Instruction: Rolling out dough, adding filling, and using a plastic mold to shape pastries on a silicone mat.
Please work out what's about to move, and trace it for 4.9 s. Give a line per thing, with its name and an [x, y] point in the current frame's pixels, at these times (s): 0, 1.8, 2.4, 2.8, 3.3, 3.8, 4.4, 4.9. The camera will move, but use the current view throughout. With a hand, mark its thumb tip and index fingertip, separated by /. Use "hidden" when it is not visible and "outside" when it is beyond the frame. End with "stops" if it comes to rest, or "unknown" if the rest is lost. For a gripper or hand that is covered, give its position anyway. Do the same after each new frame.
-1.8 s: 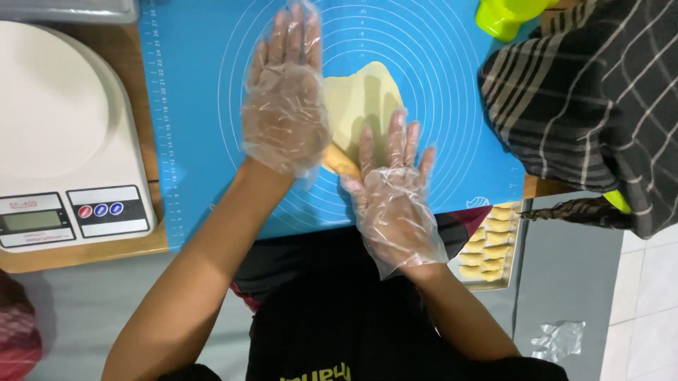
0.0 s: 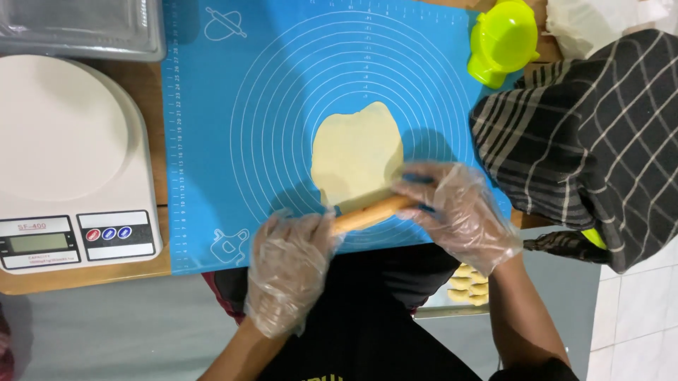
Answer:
wooden rolling pin: [366, 216] [352, 150] [343, 121] [344, 112] [356, 125] [351, 108] [350, 107] [353, 114]
left hand: [338, 232]/[330, 210] [313, 116]/[273, 68] [286, 53]/[243, 6] [282, 35]/outside [326, 88]/[299, 36] [304, 51]/outside [296, 43]/outside [293, 64]/[271, 11]
right hand: [398, 209]/[393, 177] [369, 85]/[373, 62] [405, 29]/outside outside [467, 56]/[449, 1] [470, 18]/outside [390, 3]/[379, 31] [402, 37]/outside

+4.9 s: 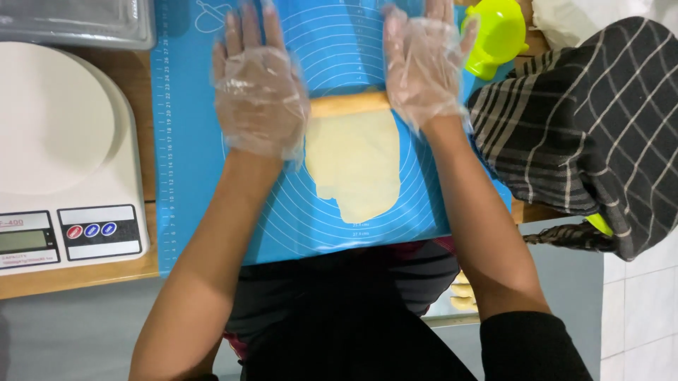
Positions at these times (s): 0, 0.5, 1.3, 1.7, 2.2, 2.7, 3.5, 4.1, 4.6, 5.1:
wooden rolling pin: [349, 104] [354, 137] [337, 83] [342, 102] [350, 123] [345, 80] [348, 109] [355, 71] [359, 62] [358, 138]
left hand: [287, 52]/outside [309, 120]/[275, 78] [272, 16]/outside [287, 52]/[260, 2] [289, 94]/[264, 46] [284, 31]/outside [299, 82]/[276, 27] [321, 10]/outside [302, 57]/[300, 49] [332, 145]/[326, 129]
right hand: [395, 23]/outside [395, 118]/[387, 75] outside [379, 40]/outside [382, 89]/[396, 55] outside outside/[395, 16] outside outside [441, 50]/[442, 2]

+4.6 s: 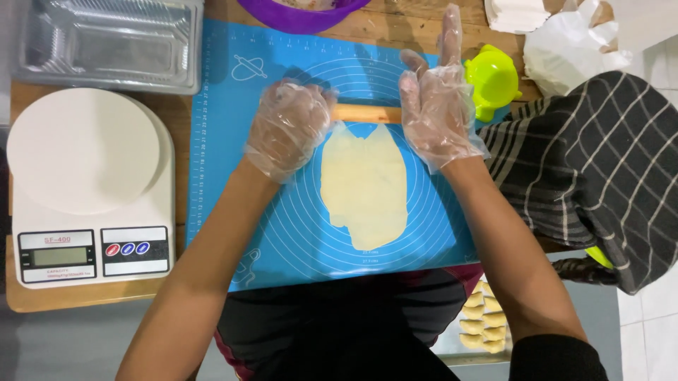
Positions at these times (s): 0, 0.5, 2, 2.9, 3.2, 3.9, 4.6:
wooden rolling pin: [368, 114] [366, 179] [369, 146] [369, 148] [370, 150] [365, 174] [368, 176]
left hand: [318, 108]/[317, 102] [342, 185]/[337, 170] [347, 98]/[312, 51] [346, 102]/[311, 54] [347, 107]/[311, 58] [340, 157]/[315, 108] [332, 130]/[297, 81]
right hand: [410, 38]/[445, 16] [439, 107]/[438, 71] [392, 85]/[436, 32] [392, 87]/[393, 84] [393, 89]/[392, 75] [390, 137]/[394, 107] [404, 124]/[415, 80]

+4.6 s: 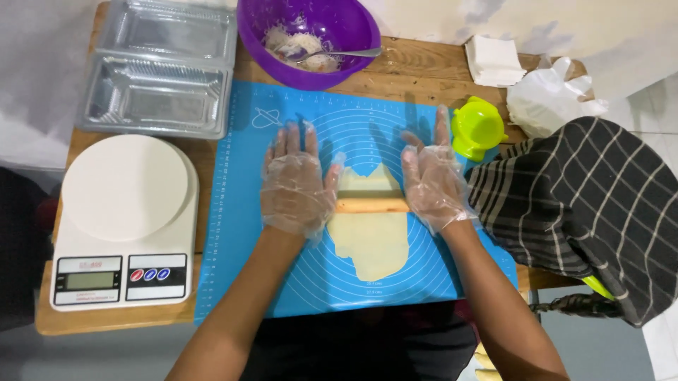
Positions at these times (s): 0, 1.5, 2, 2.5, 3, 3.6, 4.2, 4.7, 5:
wooden rolling pin: [370, 205] [367, 233] [365, 218] [367, 257] [367, 223] [361, 231] [358, 243] [355, 253] [354, 261]
left hand: [337, 166]/[308, 126] [323, 208]/[306, 176] [313, 199]/[304, 156] [324, 219]/[307, 176] [329, 186]/[306, 150] [314, 204]/[301, 158] [309, 218]/[293, 178] [310, 231]/[291, 195] [310, 248]/[292, 209]
right hand: [399, 159]/[407, 123] [401, 194]/[400, 174] [397, 176]/[400, 150] [394, 246]/[410, 208] [393, 186]/[402, 146] [392, 206]/[401, 166] [398, 229]/[403, 196] [432, 239]/[423, 206] [426, 243]/[428, 219]

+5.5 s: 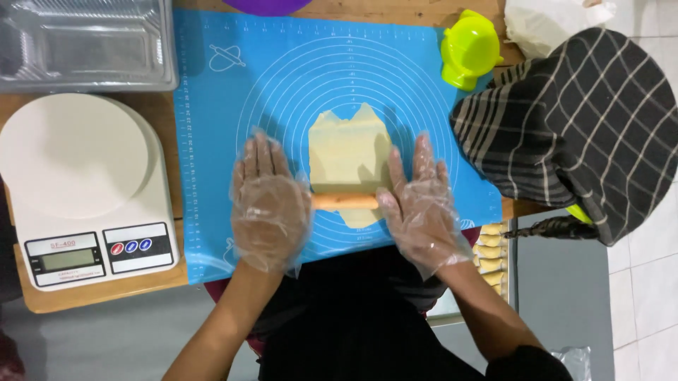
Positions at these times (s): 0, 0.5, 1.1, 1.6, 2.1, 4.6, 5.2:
wooden rolling pin: [345, 201] [349, 147] [352, 163] [351, 153] [347, 131] [348, 119] [348, 116]
left hand: [301, 169]/[272, 130] [300, 86]/[268, 49] [312, 138]/[281, 91] [309, 120]/[278, 72] [295, 62]/[265, 26] [313, 50]/[289, 38] [315, 46]/[291, 50]
right hand: [376, 188]/[391, 144] [380, 85]/[392, 36] [377, 126]/[391, 74] [376, 110]/[384, 58] [377, 49]/[380, 33] [380, 43]/[378, 17] [399, 43]/[388, 14]

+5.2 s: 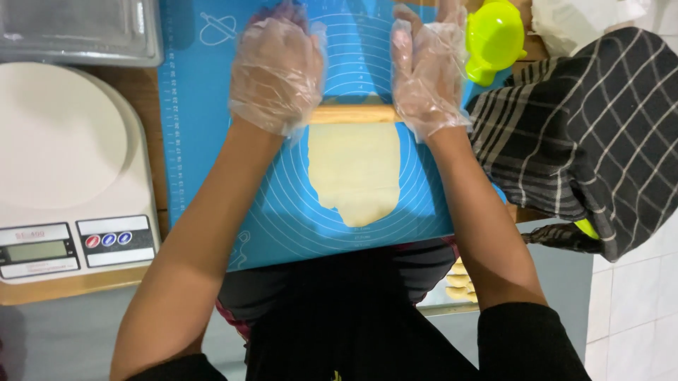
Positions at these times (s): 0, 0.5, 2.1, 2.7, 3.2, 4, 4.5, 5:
wooden rolling pin: [355, 113] [354, 108] [359, 168] [358, 201] [355, 226] [358, 175] [367, 245] [333, 198]
left hand: [323, 31]/[296, 32] [321, 19]/[297, 26] [307, 103]/[271, 55] [307, 161]/[281, 114] [301, 169]/[278, 126] [299, 120]/[272, 66] [323, 241]/[316, 204] [272, 238]/[267, 218]
right hand: [421, 37]/[411, 2] [405, 20]/outside [406, 96]/[402, 62] [399, 155]/[409, 110] [393, 211]/[407, 154] [471, 101]/[457, 61] [493, 291]/[463, 200] [478, 174]/[454, 140]

